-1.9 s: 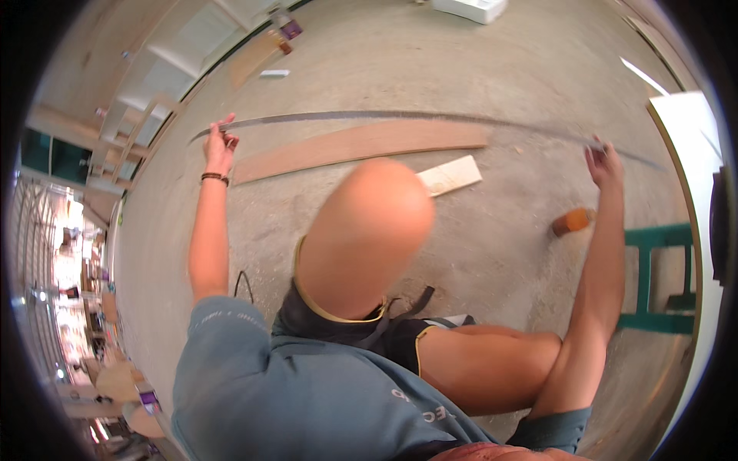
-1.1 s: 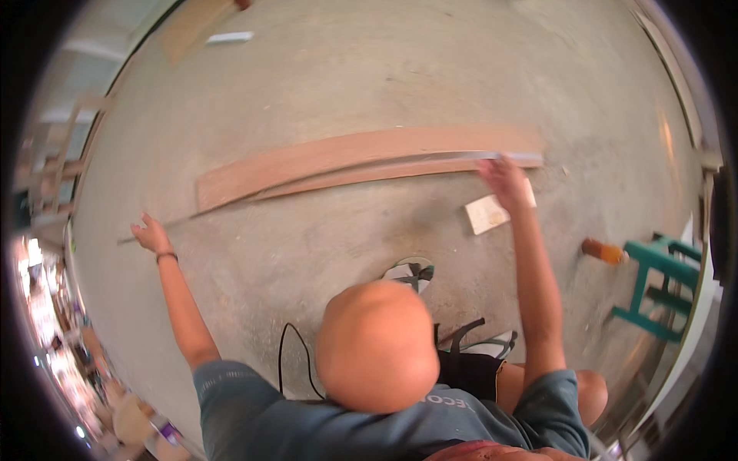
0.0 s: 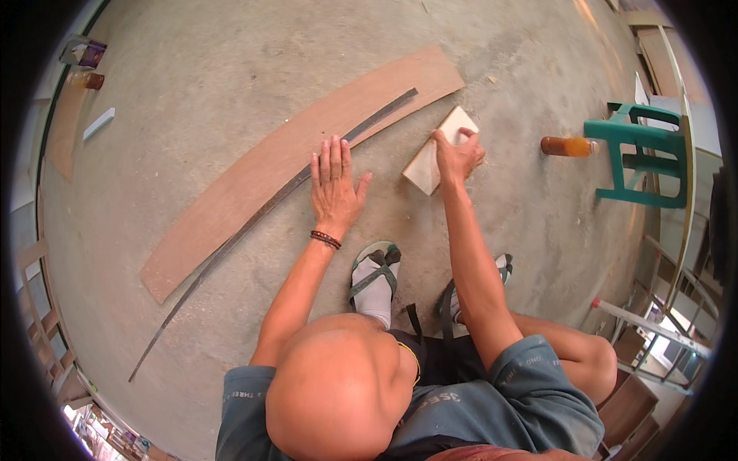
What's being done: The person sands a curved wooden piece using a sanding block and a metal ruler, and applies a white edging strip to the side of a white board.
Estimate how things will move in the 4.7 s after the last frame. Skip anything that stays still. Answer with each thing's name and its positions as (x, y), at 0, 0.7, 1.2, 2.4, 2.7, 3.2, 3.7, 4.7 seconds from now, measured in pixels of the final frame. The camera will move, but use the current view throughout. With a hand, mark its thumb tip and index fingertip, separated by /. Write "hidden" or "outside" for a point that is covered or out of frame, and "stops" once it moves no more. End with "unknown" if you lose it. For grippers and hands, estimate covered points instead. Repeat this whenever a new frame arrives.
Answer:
long thin grey strip: (283, 194) (273, 201) (281, 193) (293, 177) (295, 172) (316, 155) (306, 165) (306, 164)
white rectangular sanding block: (439, 150) (384, 129) (440, 101) (477, 139) (458, 134) (332, 176) (351, 150) (502, 104)
left hand: (367, 175)/(343, 141) (347, 190)/(312, 162) (352, 187)/(314, 161) (295, 182)/(291, 168) (359, 133)/(353, 110) (312, 208)/(270, 191) (312, 207)/(270, 189) (304, 213)/(266, 195)
right hand: (435, 133)/(465, 132) (359, 139)/(360, 108) (419, 93)/(432, 72) (468, 127)/(481, 112) (442, 123)/(454, 103) (313, 188)/(298, 162) (328, 165)/(317, 136) (442, 47)/(451, 35)

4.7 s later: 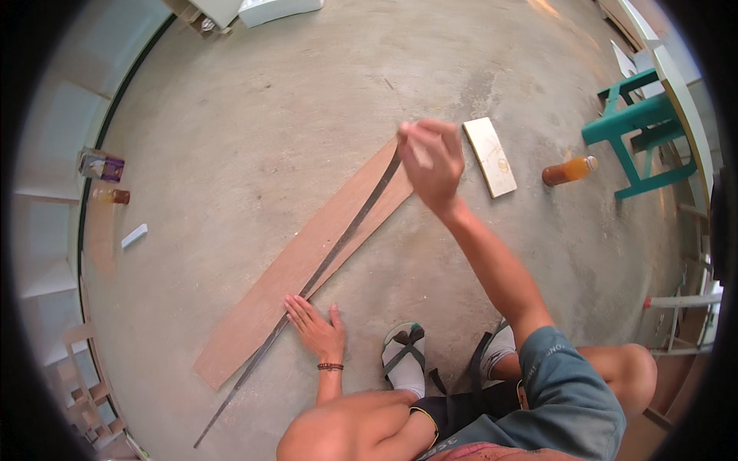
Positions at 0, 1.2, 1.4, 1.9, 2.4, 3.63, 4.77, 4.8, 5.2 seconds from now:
long thin grey strip: (317, 274) (321, 259) (324, 261) (319, 268) (323, 263) (318, 268) (315, 274) stops
white rectangular sanding block: (490, 157) (490, 157) (490, 157) (387, 215) (438, 159) (332, 272) (353, 257) (359, 253) (360, 253)
left hand: (332, 306)/(295, 296) (298, 304)/(287, 290) (324, 278)/(313, 260) (336, 307)/(293, 302) (330, 307)/(290, 303) (321, 318)/(290, 301) stops
right hand: (402, 139)/(403, 128) (485, 66)/(488, 68) (484, 114)/(507, 104) (376, 230)/(371, 201) (422, 155)/(435, 137) (333, 280)/(316, 259) (349, 276)/(328, 261) (353, 270)/(332, 254) (353, 270)/(334, 253)

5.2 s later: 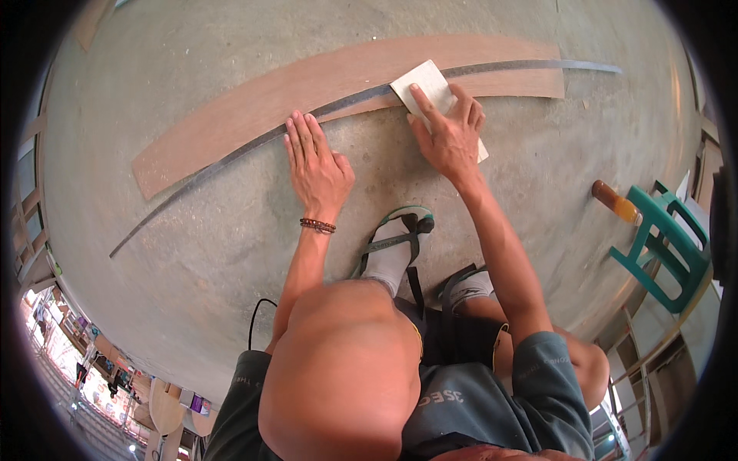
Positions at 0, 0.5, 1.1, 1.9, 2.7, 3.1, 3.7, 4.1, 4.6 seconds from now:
long thin grey strip: (357, 98) (360, 99) (363, 97) (413, 78) (417, 83) (419, 85) (418, 88) (441, 79) hidden
white rectangular sanding block: (437, 111) (409, 116) (423, 111) (587, 121) (528, 95) (488, 91) (466, 102) (420, 110) (403, 114)
left hand: (331, 153)/(307, 115) (337, 146)/(311, 113) (334, 148)/(306, 116) (362, 136)/(329, 104) unknown
right hand: (407, 122)/(407, 90) (389, 124)/(388, 93) (407, 119)/(410, 87) (581, 106)/(596, 99) (505, 82)/(525, 66) (468, 96)/(484, 68) (443, 106)/(459, 77) (402, 121)/(404, 88) (384, 131)/(383, 99)

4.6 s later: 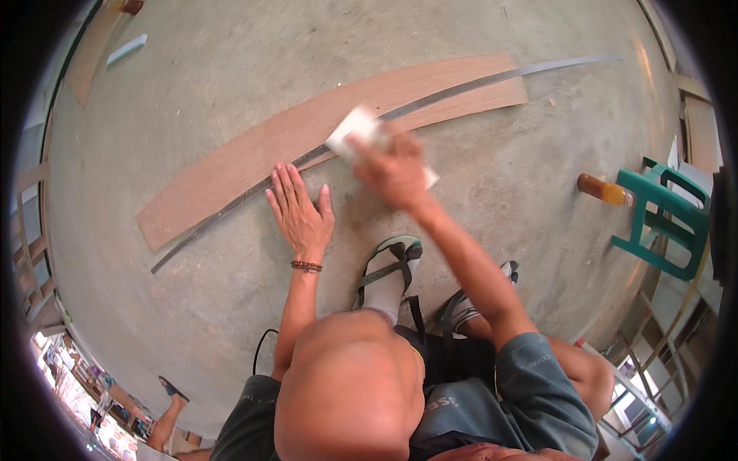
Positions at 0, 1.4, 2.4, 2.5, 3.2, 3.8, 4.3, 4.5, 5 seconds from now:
long thin grey strip: hidden (410, 101) (438, 89) (435, 91) (416, 97) (465, 80) (475, 75) (469, 81) (458, 82)
white rectangular sanding block: (377, 150) (370, 155) (418, 118) (490, 98) (501, 106) (429, 113) (454, 108) (380, 141) (480, 147)
right hand: (360, 169)/(353, 139) (353, 174)/(343, 142) (398, 128)/(402, 96) (461, 92)/(480, 74) (484, 97)/(502, 79) (410, 118)/(417, 89) (430, 106)/(442, 82) (358, 160)/(354, 128) (458, 137)/(470, 120)

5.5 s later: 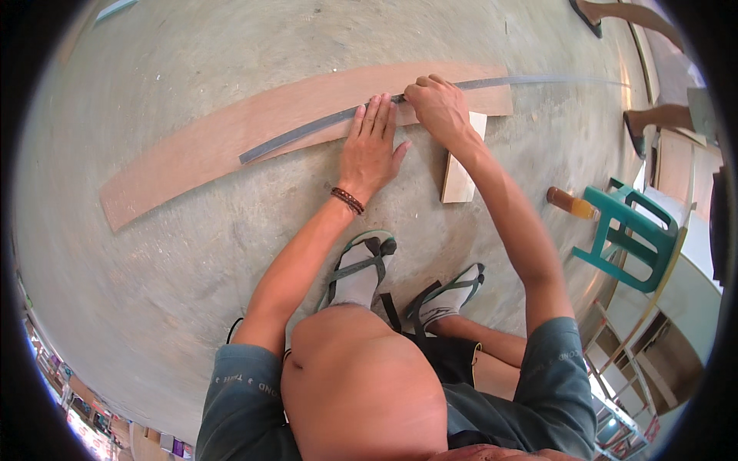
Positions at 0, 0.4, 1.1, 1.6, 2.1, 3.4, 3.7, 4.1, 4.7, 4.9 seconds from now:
long thin grey strip: (467, 84) (467, 84) (471, 84) (471, 84) (469, 85) (469, 85) (472, 85) (461, 80) (521, 84) (517, 75)
left hand: (407, 143)/(392, 103) (408, 141)/(392, 103) (409, 140)/(392, 102) (408, 142)/(394, 103) (408, 140)/(393, 102) (407, 141)/(393, 104) (406, 141)/(391, 104) (396, 136)/(382, 94) (383, 132)/(376, 98) (380, 128)/(376, 93)
right hand: (413, 101)/(413, 100) (402, 98)/(406, 97) (421, 97)/(417, 94) (400, 102)/(408, 102) (407, 100)/(410, 90) (403, 98)/(406, 96) (416, 103)/(421, 96) (405, 100)/(402, 94) (379, 96)/(389, 85) (399, 101)/(411, 96)

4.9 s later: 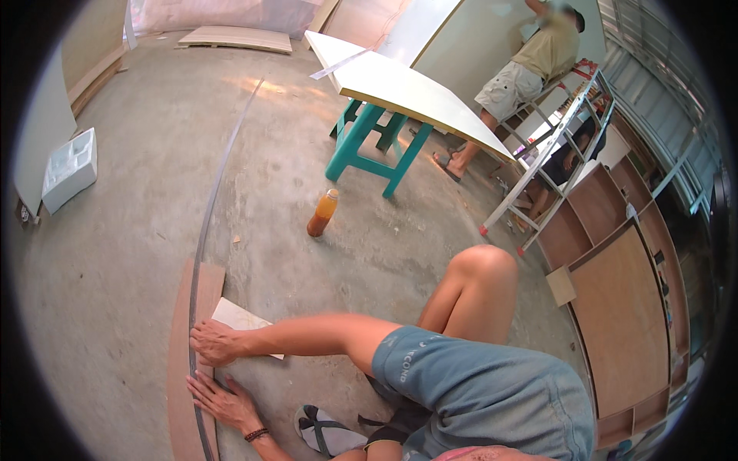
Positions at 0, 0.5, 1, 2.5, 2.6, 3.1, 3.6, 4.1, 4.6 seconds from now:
long thin grey strip: (201, 244) (205, 241) (210, 242) (195, 302) (196, 315) (197, 319) (194, 325) (194, 328) (196, 323)
white rectangular sanding block: (247, 325) (253, 322) (253, 318) (211, 335) (213, 390) (220, 416) (207, 411) (221, 457) (212, 419)
left hand: (221, 378)/(193, 372) (218, 368)/(191, 361) (215, 369)/(193, 367) (242, 443)/(213, 457) (241, 444)/(212, 457) (246, 455)/(214, 457) (233, 338)/(197, 345) (242, 338)/(200, 345) (242, 339)/(199, 345)
right hand: (204, 356)/(202, 344) (238, 339)/(234, 311) (234, 333)/(230, 306) (208, 351)/(190, 331) (218, 400)/(193, 386) (230, 427)/(206, 422) (218, 418)/(194, 407) (234, 460)/(206, 459) (223, 430)/(196, 420)

